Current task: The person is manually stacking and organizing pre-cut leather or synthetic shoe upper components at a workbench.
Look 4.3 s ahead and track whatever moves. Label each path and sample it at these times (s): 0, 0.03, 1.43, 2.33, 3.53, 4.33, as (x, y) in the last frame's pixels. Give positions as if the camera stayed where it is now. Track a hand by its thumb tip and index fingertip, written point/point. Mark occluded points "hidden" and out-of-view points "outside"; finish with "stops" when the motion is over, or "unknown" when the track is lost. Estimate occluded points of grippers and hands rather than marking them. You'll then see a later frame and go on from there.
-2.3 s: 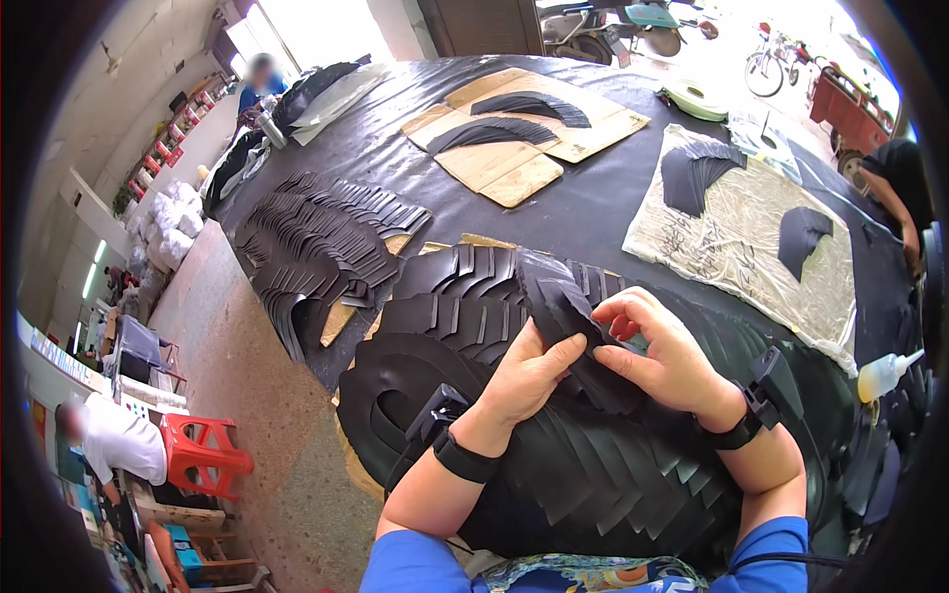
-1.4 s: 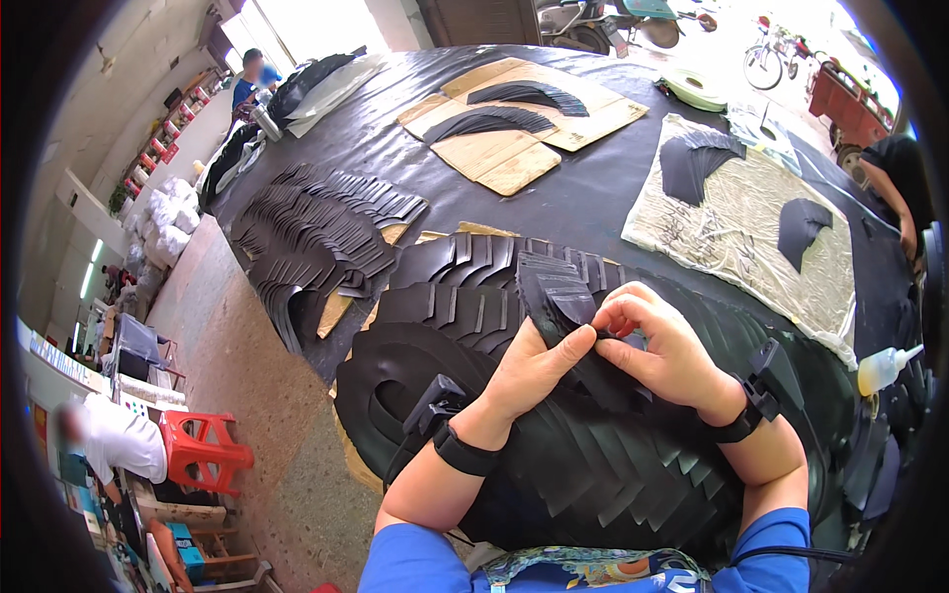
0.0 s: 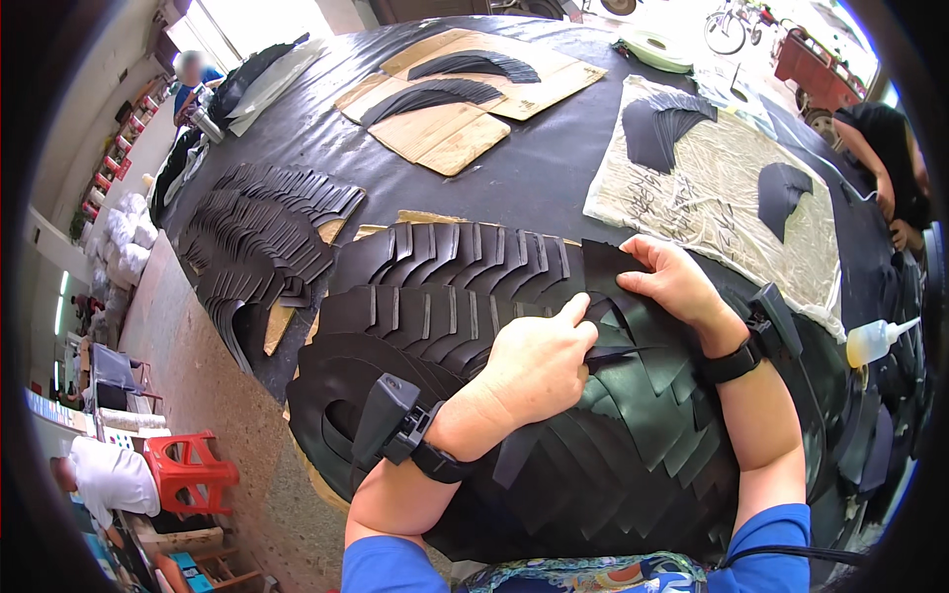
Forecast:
thin stack of black leather pieces: (605, 354) (605, 355) (608, 343) (526, 328) (482, 298) (485, 315)
curved black leather piece: (638, 301) (638, 301) (634, 302) (649, 319) hidden hidden
left hand: (571, 367)/(569, 349) (573, 367)/(570, 349) (575, 356)/(571, 338) (504, 353)/(535, 334) (462, 290)/(488, 273) (469, 311)/(488, 285)
right hand: (619, 283)/(615, 258) (619, 282)/(615, 258) (605, 266)/(611, 255) (643, 254)/(627, 240) (501, 365)/(513, 292) (550, 285)/(540, 267)

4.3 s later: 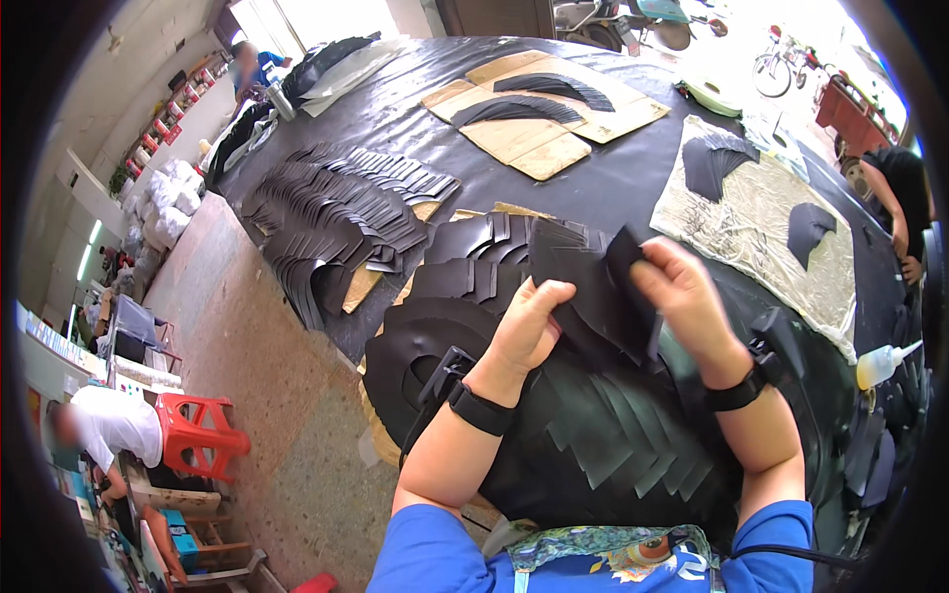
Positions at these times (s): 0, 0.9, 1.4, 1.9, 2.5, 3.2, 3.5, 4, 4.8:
thin stack of black leather pieces: (575, 289) (621, 417) (621, 390) (627, 385) (626, 383) (584, 333) (585, 349) (598, 397) (602, 391)
curved black leather piece: (635, 294) (663, 356) (664, 353) (661, 351) (660, 351) hidden hidden hidden hidden
left hand: (563, 284)/(580, 266) (588, 427)/(602, 408) (592, 407)/(592, 389) (594, 407)/(593, 386) (586, 399)/(588, 382) (605, 357)/(616, 336) (587, 352)/(598, 344) (563, 411)/(566, 395) (571, 399)/(572, 385)
right hand: (633, 267)/(624, 254) (643, 326)/(640, 308) (643, 327)/(639, 311) (645, 314)/(658, 311) (642, 324)/(629, 303) (595, 385)/(605, 323) (639, 342)/(625, 320) (622, 316)/(625, 311) (619, 314)/(626, 308)

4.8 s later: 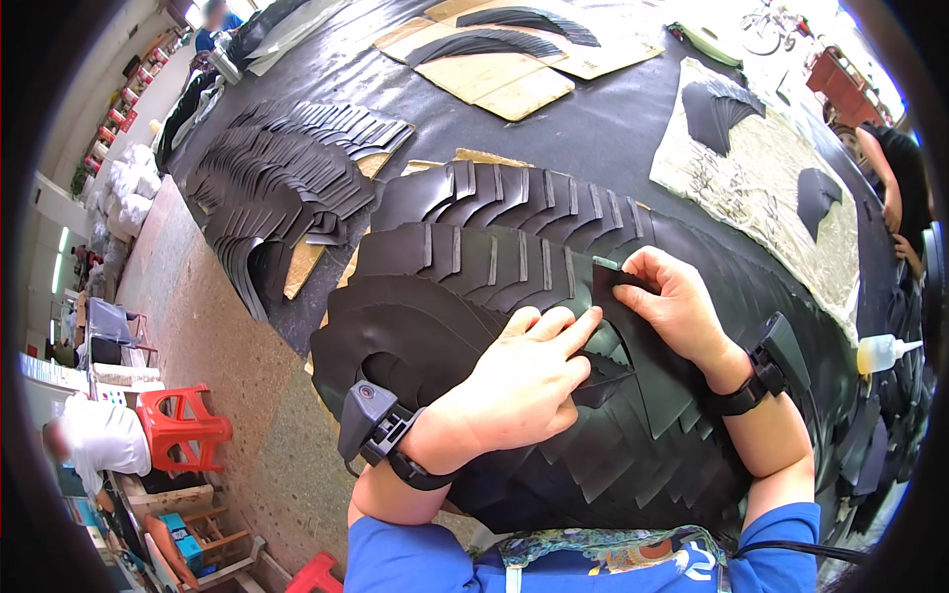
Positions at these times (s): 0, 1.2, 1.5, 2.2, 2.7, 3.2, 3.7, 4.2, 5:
thin stack of black leather pieces: (599, 388) (589, 360) (556, 331) (572, 310) (532, 358) (580, 372) (582, 374) (580, 376) (574, 360)
curved black leather piece: hidden hidden hidden hidden (685, 278) (635, 321) (633, 318) (629, 318) (633, 334)
left hand: (561, 399)/(562, 380) (557, 375)/(565, 355) (540, 299)/(569, 308) (580, 341)/(593, 305) (511, 353)/(550, 343) (538, 382)/(542, 365) (545, 382)/(549, 363) (547, 382)/(546, 364) (534, 367)/(547, 344)
right hand: (618, 290)/(627, 282) (623, 300)/(599, 268) (606, 352)/(602, 292) (589, 364)/(593, 308) (682, 246)/(677, 234) (608, 272)/(607, 264) (607, 277)/(607, 266) (604, 272)/(606, 261) (573, 267)/(596, 246)

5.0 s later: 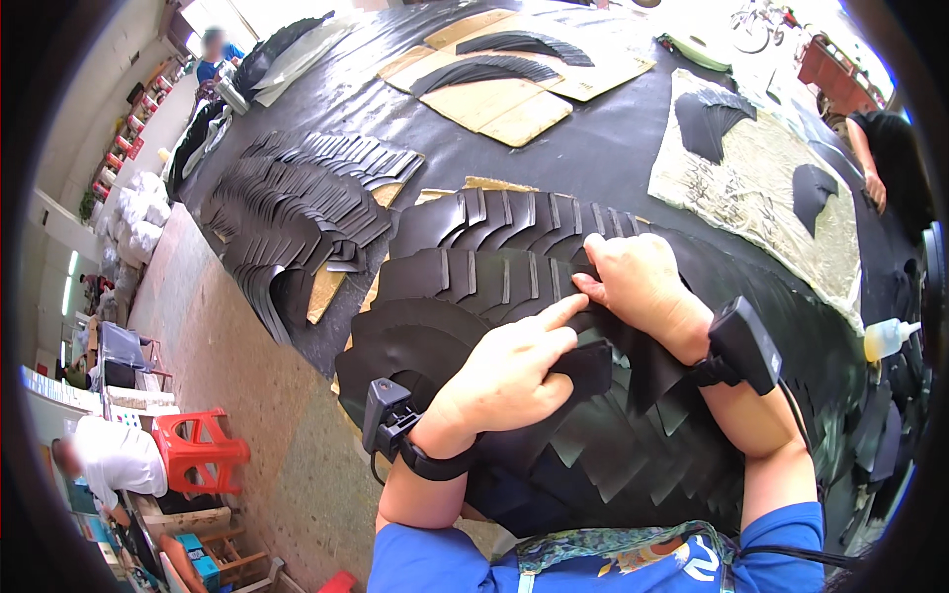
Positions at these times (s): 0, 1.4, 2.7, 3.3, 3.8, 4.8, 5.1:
thin stack of black leather pieces: (587, 368) (643, 287) (640, 325) (644, 324) (644, 323) (620, 318) (618, 284)
left hand: (550, 376)/(562, 355) (650, 290)/(649, 274) (627, 329)/(620, 308) (632, 323)/(622, 306) (633, 317)/(626, 300) (605, 281)/(610, 274) (601, 240)/(596, 274)
right hand: (583, 282)/(603, 260) (676, 316)/(660, 278) (651, 242)/(645, 224) (649, 231)/(660, 226) (641, 230)/(651, 228) (635, 209)/(650, 204) (601, 284)/(612, 228)

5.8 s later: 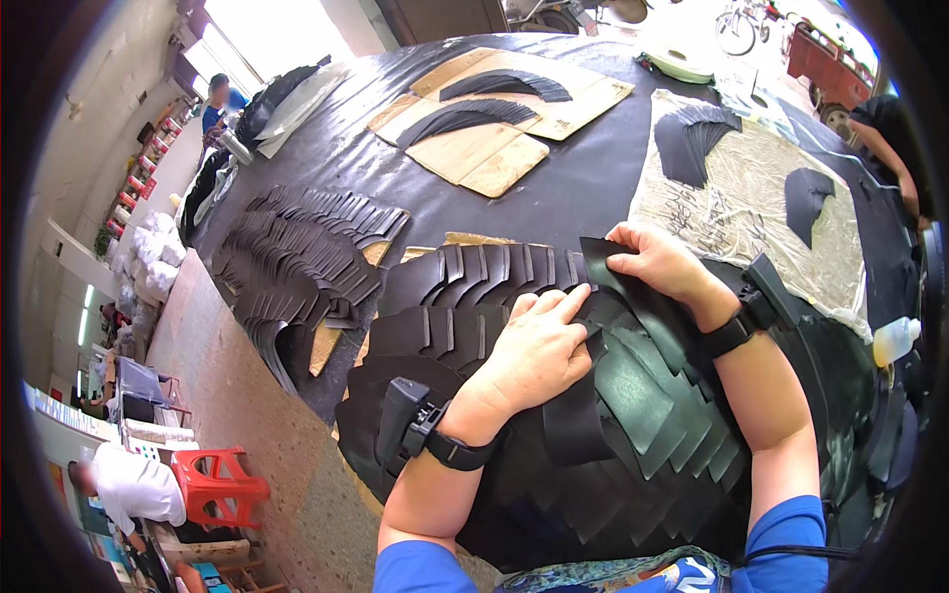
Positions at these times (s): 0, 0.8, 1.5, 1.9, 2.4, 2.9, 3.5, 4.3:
curved black leather piece: (638, 296) (634, 300) (635, 304) (636, 312) (625, 314) hidden hidden hidden
curved black leather piece: hidden hidden hidden hidden hidden (579, 273) (626, 294) (620, 299)
left hand: (579, 348)/(570, 343) (581, 349)/(574, 339) (587, 347)/(574, 342) (583, 346)/(572, 342) (579, 327)/(568, 322) (562, 282)/(577, 296) (558, 341)/(571, 319) (561, 345)/(572, 318)
right hand: (612, 259)/(604, 249) (607, 271)/(605, 259) (607, 264)/(620, 260) (601, 268)/(615, 261) (603, 281)/(582, 265) (589, 296)/(590, 279) (596, 266)/(595, 257) (591, 267)/(594, 248)

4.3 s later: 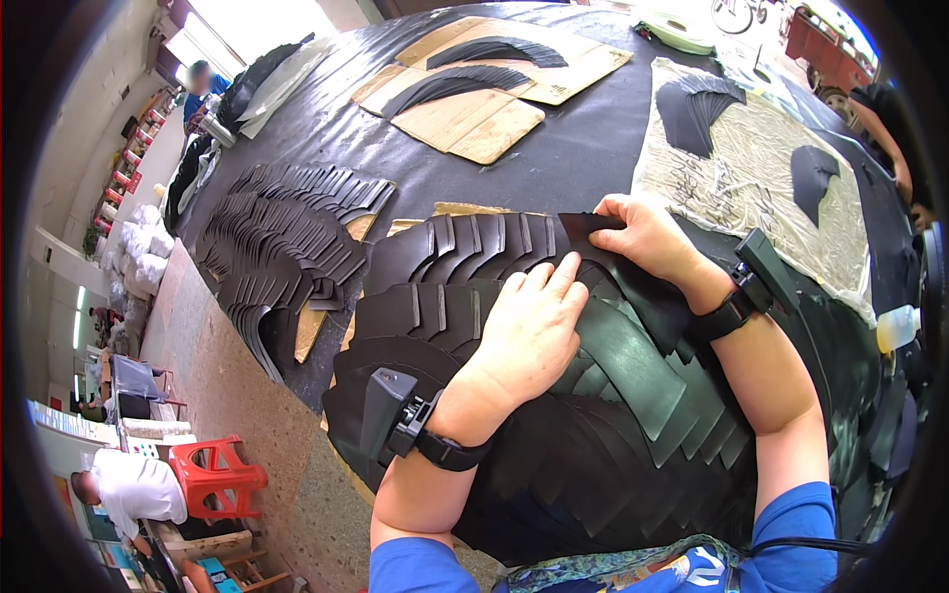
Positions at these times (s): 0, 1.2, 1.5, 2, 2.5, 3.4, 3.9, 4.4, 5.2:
fanned stack of black leather pieces: (811, 176) (811, 176) (811, 176) (811, 176) (800, 172) (565, 442) (442, 424) (434, 421) (599, 507)
curved black leather piece: hidden hidden hidden hidden hidden hidden hidden (528, 415) (599, 343)
left hand: (564, 324)/(575, 295) (574, 321)/(576, 297) (578, 322)/(574, 292) (567, 318)/(559, 306) (555, 312)/(556, 297) (568, 513)/(557, 324) (513, 453)/(483, 335) (525, 427)/(496, 340) (503, 505)/(520, 474)
right hand: (595, 239)/(596, 219) (584, 235)/(598, 228) (585, 248)/(567, 228) (694, 177)/(690, 170) (787, 170)/(811, 189) (626, 452)/(566, 388) (537, 447)/(528, 413) (546, 420)/(539, 402) (570, 307)/(561, 292)

